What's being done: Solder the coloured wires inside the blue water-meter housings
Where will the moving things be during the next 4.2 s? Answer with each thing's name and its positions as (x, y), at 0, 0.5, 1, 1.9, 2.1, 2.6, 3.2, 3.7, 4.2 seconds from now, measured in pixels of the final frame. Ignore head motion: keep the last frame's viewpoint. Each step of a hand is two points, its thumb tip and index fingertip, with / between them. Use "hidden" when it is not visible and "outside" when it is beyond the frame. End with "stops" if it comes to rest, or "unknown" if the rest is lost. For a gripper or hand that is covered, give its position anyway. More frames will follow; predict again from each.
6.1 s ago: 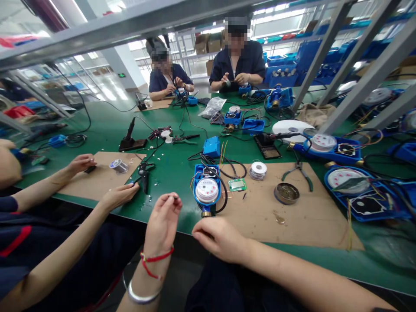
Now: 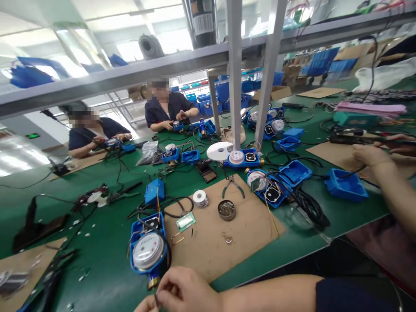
bunch of short black heat-shrink sleeves: (157, 300) (176, 283) (196, 267) (195, 261) (195, 263) (197, 257) (198, 260) (191, 263) (188, 270)
right hand: (156, 300)/(154, 296) (174, 277)/(176, 281) (201, 261)/(199, 266) (201, 262)/(202, 266) (199, 269)/(198, 270) (199, 255)/(200, 259) (197, 263)/(198, 271) (185, 269)/(193, 277) (184, 276)/(189, 285)

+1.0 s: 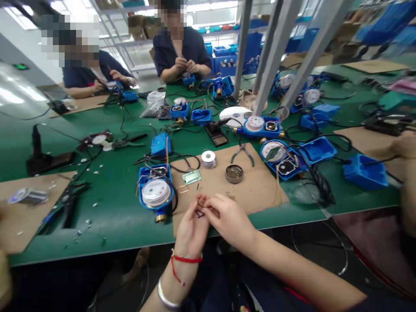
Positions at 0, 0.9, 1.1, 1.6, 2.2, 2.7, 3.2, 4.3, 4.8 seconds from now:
bunch of short black heat-shrink sleeves: (200, 213) (199, 209) (199, 210) (201, 205) (202, 208) (196, 209) (194, 213) (184, 213) (175, 219)
left hand: (199, 202)/(200, 196) (189, 201)/(198, 194) (188, 202)/(199, 195) (188, 204)/(199, 196) (177, 206)/(193, 191) (176, 213)/(187, 191) (194, 216)/(197, 206) (176, 213)/(177, 213) (175, 218)/(177, 220)
right hand: (205, 209)/(204, 213) (205, 210)/(205, 213) (202, 215)/(201, 216) (203, 205)/(204, 208) (201, 210)/(201, 217) (191, 212)/(197, 220) (191, 216)/(194, 224) (184, 210)/(183, 216) (177, 218)/(174, 218)

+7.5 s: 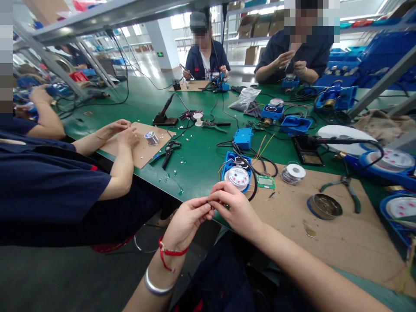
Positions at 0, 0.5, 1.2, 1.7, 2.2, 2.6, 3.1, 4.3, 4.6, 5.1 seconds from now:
bunch of short black heat-shrink sleeves: (209, 203) (201, 197) (200, 179) (213, 159) (212, 158) (214, 161) (215, 160) (213, 160) (214, 161) (215, 164)
bunch of thin coloured meter wires: (223, 166) (222, 160) (220, 150) (226, 157) (224, 160) (224, 160) (227, 158) (224, 162) stops
left hand: (215, 207)/(217, 200) (208, 200)/(207, 198) (207, 182)/(205, 179) (217, 159)/(213, 160) (212, 159)/(211, 158) (214, 161)/(214, 160) (216, 161)/(216, 160) (213, 162)/(212, 160) (214, 161)/(213, 160) (217, 163)/(214, 164)
right hand: (212, 202)/(207, 203) (211, 179)/(206, 176) (227, 153)/(227, 158) (234, 161)/(234, 161) (231, 164)/(232, 167) (231, 164)/(231, 166) (234, 163)/(234, 165) (232, 166)/(232, 169) (232, 165)/(233, 169) (228, 168)/(230, 171)

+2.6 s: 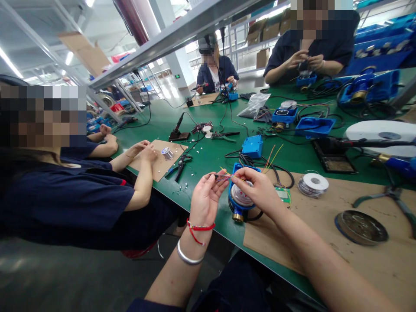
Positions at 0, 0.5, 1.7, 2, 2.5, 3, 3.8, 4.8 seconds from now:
left hand: (215, 176)/(215, 175) (217, 177)/(217, 175) (214, 177)/(214, 175) (215, 177)/(214, 175) (218, 178)/(216, 179) (223, 180)/(221, 179) (221, 176)/(220, 175) (217, 175)/(216, 175)

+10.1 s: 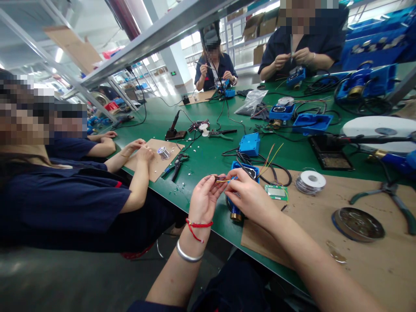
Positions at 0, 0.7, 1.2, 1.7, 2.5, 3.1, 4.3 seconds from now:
bunch of short black heat-shrink sleeves: (216, 178) (219, 180) (217, 175) (216, 166) (220, 167) (230, 167) hidden
bunch of thin coloured meter wires: (225, 180) (225, 181) (226, 179) (227, 173) (230, 173) (234, 171) (239, 164)
left hand: (215, 177)/(215, 177) (219, 178)/(217, 178) (217, 174)/(215, 174) (223, 164)/(213, 156) (229, 168)/(217, 154) (234, 171)/(235, 163) (240, 136)/(251, 143)
right hand: (228, 190)/(228, 195) (228, 187)/(227, 189) (235, 181)/(226, 175) (234, 180)/(228, 177) (233, 180)/(229, 185) (235, 179)/(230, 182) (237, 170)/(234, 167)

